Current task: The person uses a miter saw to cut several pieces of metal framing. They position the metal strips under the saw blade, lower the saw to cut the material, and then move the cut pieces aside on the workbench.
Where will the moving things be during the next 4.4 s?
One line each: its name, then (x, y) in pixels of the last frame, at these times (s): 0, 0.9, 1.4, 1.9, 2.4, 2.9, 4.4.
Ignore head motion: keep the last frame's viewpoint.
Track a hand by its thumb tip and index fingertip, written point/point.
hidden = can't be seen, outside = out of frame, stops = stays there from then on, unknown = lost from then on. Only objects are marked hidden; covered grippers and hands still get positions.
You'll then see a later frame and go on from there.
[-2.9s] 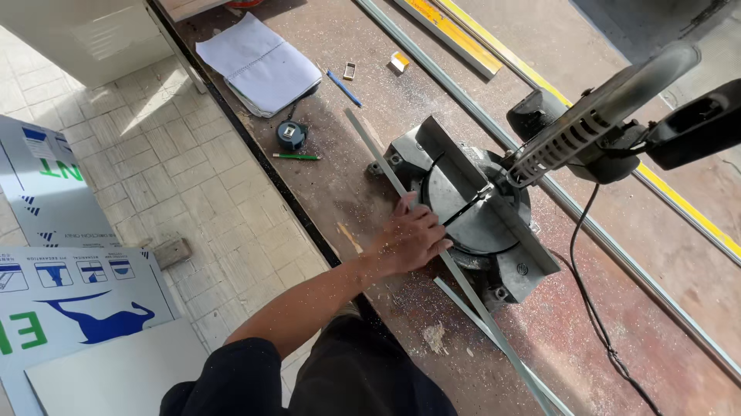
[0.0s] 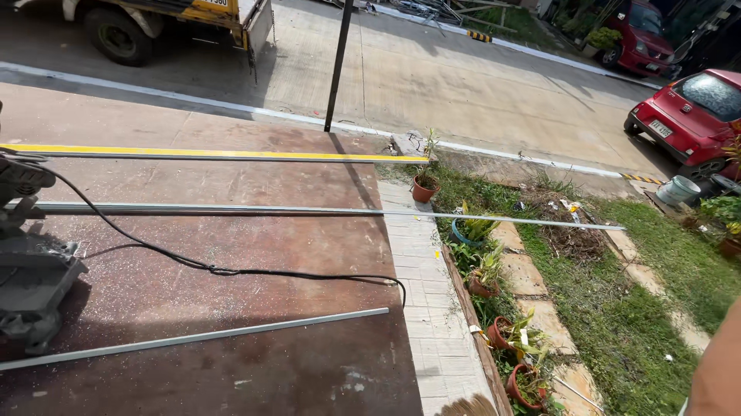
long aluminum strip: hidden (487, 225) (284, 261) (17, 308) (22, 278) outside (3, 316)
right hand: outside (485, 208)/(484, 211) unknown

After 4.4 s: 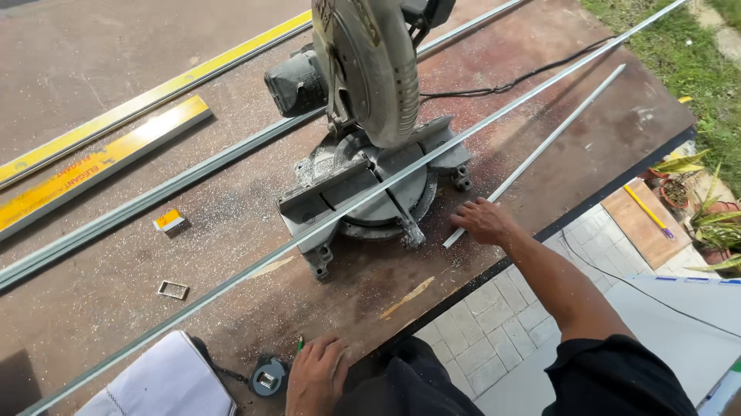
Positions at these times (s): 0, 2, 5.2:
long aluminum strip: (376, 191) (376, 191) (143, 309)
short aluminum strip: (535, 155) (182, 356) outside
left hand: (347, 353)/(345, 347) outside outside
right hand: (471, 227)/(459, 222) (295, 346)/(291, 326) unknown

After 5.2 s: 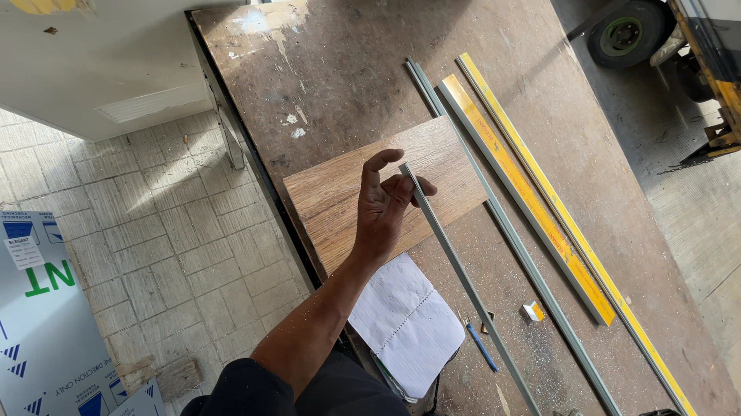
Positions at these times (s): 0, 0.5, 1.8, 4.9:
long aluminum strip: (477, 303) (480, 337) outside outside
short aluminum strip: (469, 289) (465, 310) (508, 334) (519, 368)
left hand: (409, 180)/(401, 155) (415, 177)/(418, 162) (527, 370)/(505, 355) outside

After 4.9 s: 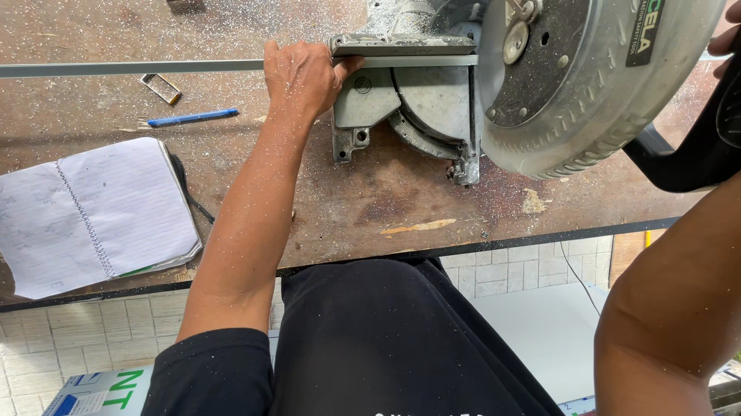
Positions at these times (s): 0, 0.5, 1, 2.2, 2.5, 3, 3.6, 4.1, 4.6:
long aluminum strip: (388, 61) (392, 61) (389, 62) (388, 58) (389, 57) (489, 75) (663, 105) stops
short aluminum strip: (220, 66) (225, 66) (221, 66) (193, 64) (186, 63) (148, 112) (181, 92) (147, 62) (127, 57)
aluminum strip piece: hidden hidden hidden hidden hidden (148, 112) (181, 92) (147, 62) (127, 57)
miter saw: hidden (523, 85) (522, 88) (524, 60) (518, 49) (516, 18) outside outside (512, 38)
left hand: (362, 57)/(318, 80) (361, 57)/(319, 77) (361, 57)/(318, 75) (354, 55)/(318, 74) (356, 54)/(316, 77) (343, 119)/(316, 99) (280, 157)/(311, 153) (261, 144)/(288, 140) (261, 142)/(271, 145)

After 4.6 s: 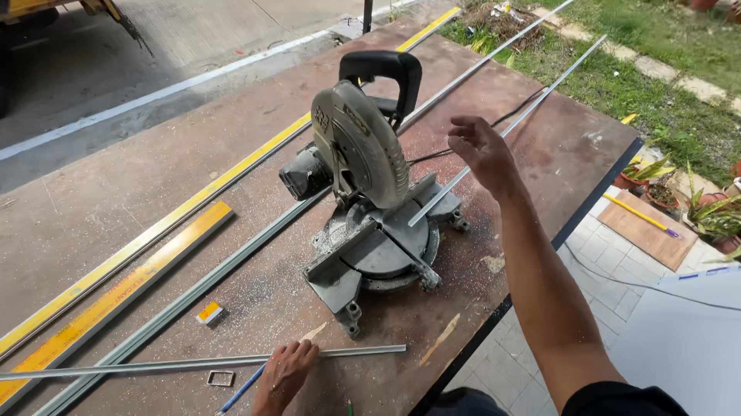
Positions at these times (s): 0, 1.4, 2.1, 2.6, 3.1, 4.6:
long aluminum strip: (512, 126) (512, 126) (512, 126) (512, 126) (512, 126) (516, 96)
short aluminum strip: (203, 364) (224, 356) (220, 350) (214, 352) (242, 336) (495, 146)
aluminum strip piece: (203, 364) (226, 355) (221, 349) (215, 351) (244, 344) (310, 329)
left hand: (304, 359)/(311, 356) (321, 353)/(323, 348) (332, 354)/(330, 352) (337, 356)/(337, 346) (339, 338)/(340, 332) (446, 185)/(450, 182)
right hand: (451, 140)/(451, 123) (417, 354)/(415, 334) (425, 342)/(421, 345) (425, 345)/(422, 350) (432, 338)/(432, 332) (494, 149)/(498, 150)

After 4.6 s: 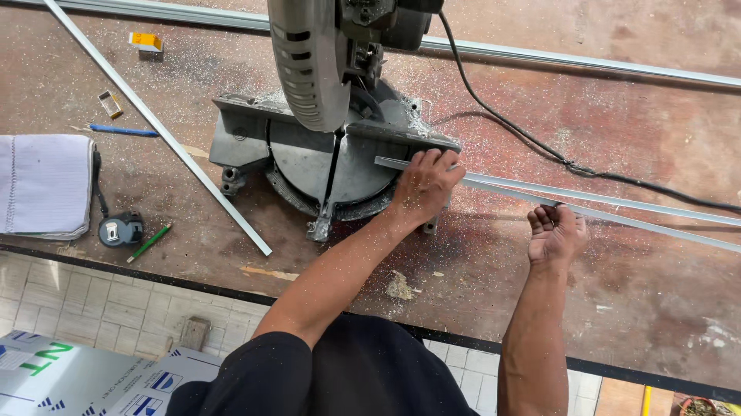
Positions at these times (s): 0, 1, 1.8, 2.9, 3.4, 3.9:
long aluminum strip: (567, 193) (497, 257) (464, 295) (403, 327) (380, 400) (303, 377)
short aluminum strip: (556, 205) (520, 247) (491, 284) (248, 257) (216, 309) (168, 284)
left hand: (447, 176)/(453, 178) (416, 230)/(421, 240) (362, 274)/(367, 287) unknown
right hand: (559, 205)/(563, 211) (561, 247)/(566, 236) (532, 258)/(530, 252) (455, 288)/(449, 277) (425, 345)/(439, 320) (374, 325)/(371, 314)

